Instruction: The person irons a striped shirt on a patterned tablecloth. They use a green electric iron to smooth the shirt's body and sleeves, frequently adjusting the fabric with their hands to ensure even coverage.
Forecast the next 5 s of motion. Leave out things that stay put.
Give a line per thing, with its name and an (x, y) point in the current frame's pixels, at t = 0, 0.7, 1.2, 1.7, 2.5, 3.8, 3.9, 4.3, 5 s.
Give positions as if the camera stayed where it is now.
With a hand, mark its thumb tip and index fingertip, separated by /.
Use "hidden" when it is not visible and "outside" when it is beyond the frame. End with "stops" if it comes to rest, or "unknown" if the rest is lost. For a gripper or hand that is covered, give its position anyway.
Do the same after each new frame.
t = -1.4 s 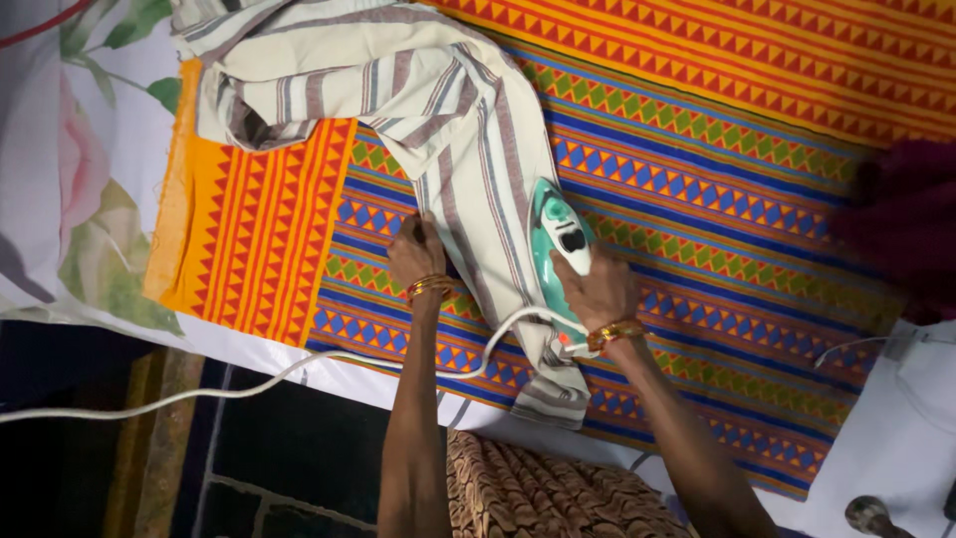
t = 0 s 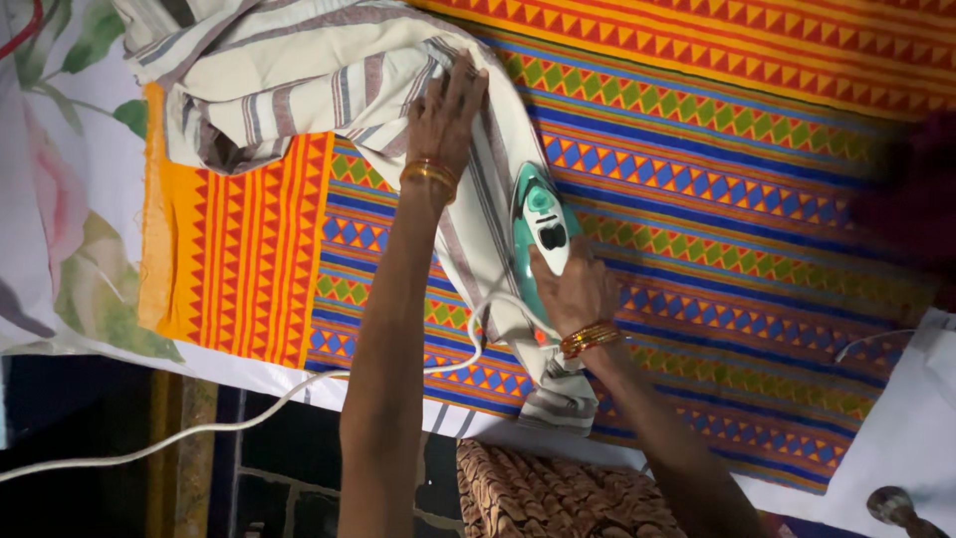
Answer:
green and white electric iron: (547, 242) (534, 191) (522, 169) (515, 251) (505, 205) (527, 251) (535, 257) (641, 228) (693, 153)
left hand: (451, 120)/(478, 73) (429, 111)/(460, 56) (445, 106)/(472, 60) (406, 179)/(374, 196) (388, 194)/(391, 212) (443, 203)/(415, 160) (442, 203)/(414, 160) (436, 217)/(428, 182) (520, 218)/(508, 194)
right hand: (532, 252)/(569, 248) (517, 193)/(556, 191) (502, 169)/(539, 164) (502, 252)/(535, 239) (486, 202)/(522, 191) (512, 257)/(543, 233) (524, 267)/(551, 237) (642, 262)/(641, 229) (705, 185)/(721, 156)

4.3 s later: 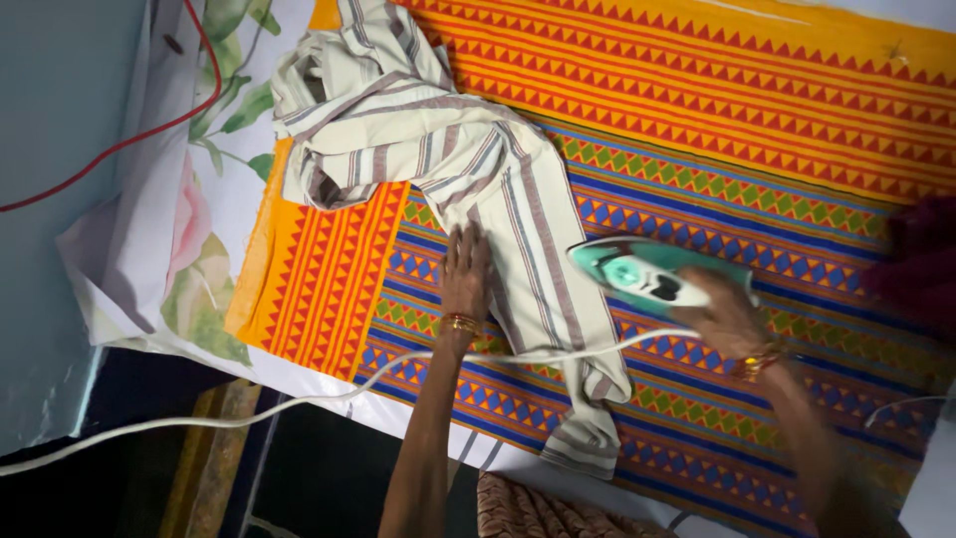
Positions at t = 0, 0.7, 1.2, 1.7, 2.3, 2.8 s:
green and white electric iron: (662, 278) (711, 230) (721, 242) (742, 247) (742, 247) hidden
white striped shirt: (456, 160) (456, 160) (456, 160) (468, 167) (441, 157) (472, 144)
left hand: (486, 267)/(483, 235) (557, 273)/(548, 251) (552, 275)/(555, 269) (527, 240)/(529, 230) (426, 157)/(426, 114) (409, 120)/(400, 103)
right hand: (665, 311)/(664, 283) (724, 258)/(738, 236) (714, 276)/(749, 253) (630, 315)/(646, 280) (550, 338)/(545, 327) (652, 311)/(647, 271)

